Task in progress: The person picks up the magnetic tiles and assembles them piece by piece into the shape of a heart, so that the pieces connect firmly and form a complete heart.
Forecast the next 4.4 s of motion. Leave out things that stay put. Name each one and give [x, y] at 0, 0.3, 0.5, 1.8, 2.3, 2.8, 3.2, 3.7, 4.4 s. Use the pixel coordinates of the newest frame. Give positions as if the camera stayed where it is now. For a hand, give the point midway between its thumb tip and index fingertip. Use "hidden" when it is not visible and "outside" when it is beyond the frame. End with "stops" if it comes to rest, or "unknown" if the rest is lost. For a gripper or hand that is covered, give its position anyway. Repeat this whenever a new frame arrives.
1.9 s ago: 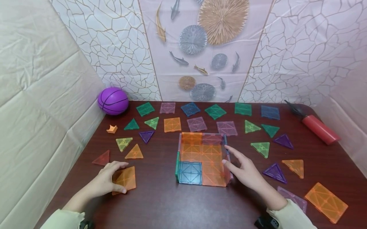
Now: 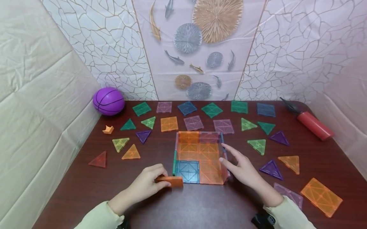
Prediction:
orange square magnetic tile: [170, 182] [174, 180] [176, 179] [187, 180] stops
pink-purple square magnetic tile: [289, 197] [289, 197] [289, 197] [289, 197] [289, 197] [289, 197] [289, 197] [289, 197] [283, 201]
left hand: [173, 182] [175, 179] [176, 178] [179, 151] [185, 127] [186, 131] stops
right hand: [223, 151] [224, 151] [223, 151] [223, 151] [223, 151] [224, 151] [238, 160] [273, 177] [282, 197]

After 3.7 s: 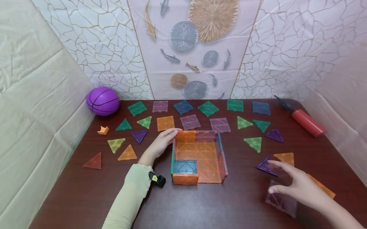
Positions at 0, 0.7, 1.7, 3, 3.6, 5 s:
pink-purple square magnetic tile: [282, 199] [281, 198] [258, 186] [238, 180] [236, 189] [222, 194]
right hand: [270, 174] [278, 193] [259, 177] [244, 181] [242, 192] [225, 189]

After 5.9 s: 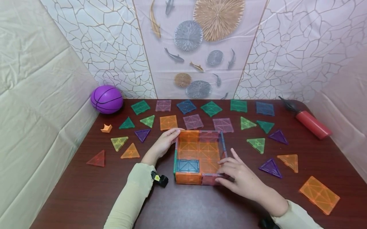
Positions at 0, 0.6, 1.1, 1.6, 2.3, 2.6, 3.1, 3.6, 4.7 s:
orange square magnetic tile: [319, 195] [319, 195] [319, 195] [319, 195] [319, 195] [319, 193] [315, 185] [261, 142] [186, 135]
left hand: [186, 130] [176, 135] [181, 146] [180, 145] unknown
right hand: [219, 178] [230, 152] [225, 152] [247, 152] [318, 183] [320, 192] [315, 183] [264, 147] [189, 137]

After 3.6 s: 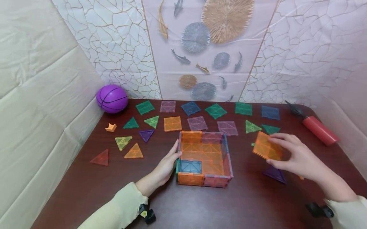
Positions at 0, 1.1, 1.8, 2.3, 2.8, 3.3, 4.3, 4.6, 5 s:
orange square magnetic tile: [268, 148] [190, 137] stops
pink-purple square magnetic tile: [228, 128] [228, 128] [228, 128] [228, 128] [227, 126] [228, 128] [218, 129] [214, 136] [213, 140]
right hand: [270, 152] [193, 139] [193, 141] [212, 123] [228, 125] [229, 130] [219, 133] [215, 140] [215, 144]

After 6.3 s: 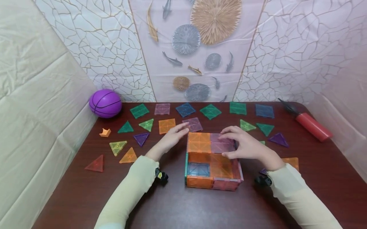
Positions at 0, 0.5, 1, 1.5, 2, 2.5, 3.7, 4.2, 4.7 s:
pink-purple square magnetic tile: [193, 125] [193, 125] [195, 126] [192, 120] [196, 135] [202, 163] [200, 164] [200, 164] [201, 160]
left hand: [192, 126] [195, 124] [196, 127] [194, 121] [197, 138] [203, 164] [200, 163] [195, 159] [196, 155]

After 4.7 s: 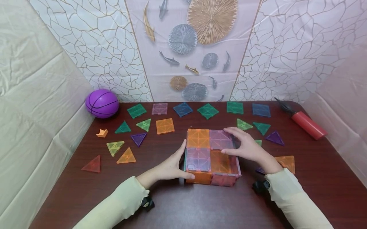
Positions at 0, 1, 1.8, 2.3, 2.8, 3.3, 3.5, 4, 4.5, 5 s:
orange square magnetic tile: [199, 178] [199, 177] [199, 177] [199, 177] [199, 177] [199, 177] [199, 177] [199, 177] [199, 177] [195, 170]
pink-purple square magnetic tile: [225, 180] [225, 179] [225, 179] [225, 179] [225, 179] [225, 179] [225, 179] [225, 179] [225, 179] [220, 171]
pink-purple square magnetic tile: [221, 139] [225, 137] [225, 137] [225, 137] [225, 137] [225, 137] [225, 137] [225, 137] [225, 137] [217, 133]
pink-purple square magnetic tile: [198, 160] [199, 159] [199, 159] [199, 159] [199, 159] [199, 159] [199, 159] [199, 159] [199, 159] [195, 152]
blue square magnetic tile: [183, 109] [183, 109] [187, 110] [197, 105] [216, 134] [228, 159] [227, 160] [226, 161] [225, 160] [220, 154]
multicolored magnetic tile box: [212, 157] [213, 156] [213, 156] [213, 156] [213, 156] [213, 156] [213, 156] [213, 156] [212, 156] [207, 150]
left hand: [194, 155] [188, 110] [188, 113] [198, 107] [213, 136] [225, 158] [224, 160] [223, 160] [190, 141] [186, 138]
right hand: [226, 139] [227, 139] [227, 139] [227, 139] [230, 135] [231, 133] [231, 133] [232, 135] [238, 141] [232, 135]

